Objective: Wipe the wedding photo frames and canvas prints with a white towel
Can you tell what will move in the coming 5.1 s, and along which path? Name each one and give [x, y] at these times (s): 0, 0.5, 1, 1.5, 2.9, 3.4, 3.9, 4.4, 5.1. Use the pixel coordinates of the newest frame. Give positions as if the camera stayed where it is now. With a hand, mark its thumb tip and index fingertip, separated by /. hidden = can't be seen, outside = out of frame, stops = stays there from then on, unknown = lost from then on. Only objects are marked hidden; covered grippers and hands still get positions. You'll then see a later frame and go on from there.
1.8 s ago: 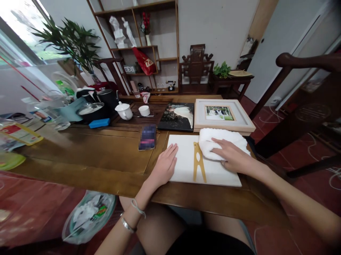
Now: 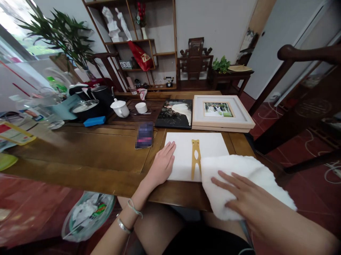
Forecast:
white towel: [242, 183] [208, 140] [222, 142] [180, 135] [197, 155] [203, 173] [199, 154] [198, 141] [205, 155]
right hand: [246, 207]/[224, 206] [208, 146]/[196, 143] [221, 143]/[209, 136] [174, 139]/[168, 137] [181, 178]/[180, 168] [187, 198]/[186, 191] [201, 175]/[186, 171] [197, 155]/[183, 149] [209, 176]/[193, 169]

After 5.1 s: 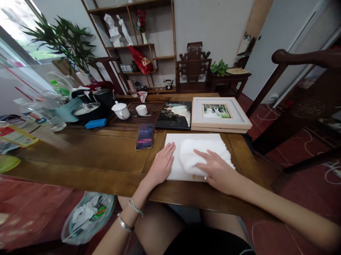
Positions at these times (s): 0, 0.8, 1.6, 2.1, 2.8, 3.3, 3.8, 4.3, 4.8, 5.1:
white towel: [204, 155] [222, 148] [224, 146] [212, 142] [185, 139] [209, 142] [209, 156] [208, 142] [195, 139] [177, 137]
right hand: [208, 175]/[192, 168] [231, 167]/[216, 165] [223, 155]/[211, 153] [205, 143]/[198, 141] [177, 139]/[176, 140] [202, 142]/[197, 139] [219, 175]/[203, 175] [219, 159]/[202, 155] [198, 144]/[184, 142] [178, 142]/[168, 141]

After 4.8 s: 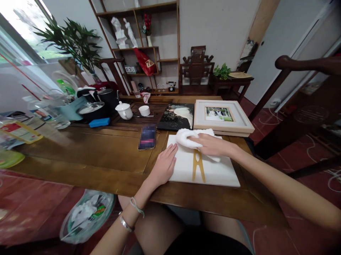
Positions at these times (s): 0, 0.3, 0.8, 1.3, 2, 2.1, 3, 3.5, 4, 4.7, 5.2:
white towel: [197, 141] [180, 138] [213, 146] [207, 148] [196, 152] [195, 163] [202, 169] [206, 182] [225, 159] [223, 147] [226, 155]
right hand: [200, 147]/[186, 144] [181, 143]/[170, 143] [225, 164]/[207, 158] [197, 168]/[191, 160] [183, 173]/[179, 167] [181, 185]/[177, 180] [206, 193]/[189, 187] [217, 206]/[193, 204] [232, 181]/[217, 180] [217, 164]/[210, 161] [224, 175]/[214, 171]

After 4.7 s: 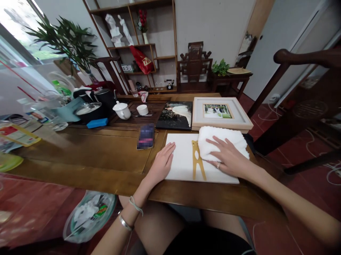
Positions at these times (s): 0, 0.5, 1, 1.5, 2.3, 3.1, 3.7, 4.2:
white towel: [222, 144] [225, 152] [238, 189] [202, 149] [195, 175] [196, 150] [198, 141] [205, 141]
right hand: [216, 162]/[209, 159] [223, 172]/[213, 168] [244, 210]/[220, 208] [195, 170]/[184, 165] [177, 196]/[172, 188] [186, 158]/[183, 153] [195, 144]/[187, 140] [202, 143]/[193, 138]

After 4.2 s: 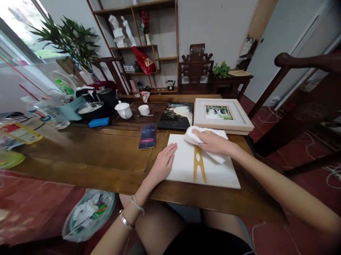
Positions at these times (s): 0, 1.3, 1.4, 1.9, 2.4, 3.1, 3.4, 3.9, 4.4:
white towel: [207, 141] [225, 157] [221, 149] [209, 160] [201, 183] [201, 180] [201, 143] [198, 158] [199, 174]
right hand: [203, 143]/[195, 138] [217, 169]/[207, 165] [209, 162]/[201, 158] [208, 177]/[194, 170] [203, 215]/[188, 206] [196, 210]/[185, 203] [196, 159]/[185, 154] [189, 182]/[179, 174] [188, 195]/[179, 187]

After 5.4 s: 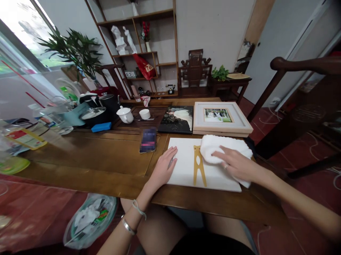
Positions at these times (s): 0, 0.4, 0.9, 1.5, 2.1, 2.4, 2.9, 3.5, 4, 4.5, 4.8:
white towel: [226, 153] [228, 163] [231, 185] [213, 157] [207, 153] [209, 181] [211, 153] [213, 149] [216, 183] [212, 163] [212, 159]
right hand: [224, 164]/[211, 161] [226, 177]/[210, 168] [238, 209]/[215, 201] [218, 177]/[201, 172] [215, 170]/[199, 165] [229, 203]/[200, 193] [218, 170]/[201, 161] [214, 156]/[205, 146] [241, 205]/[211, 202] [223, 182]/[201, 180] [220, 176]/[200, 172]

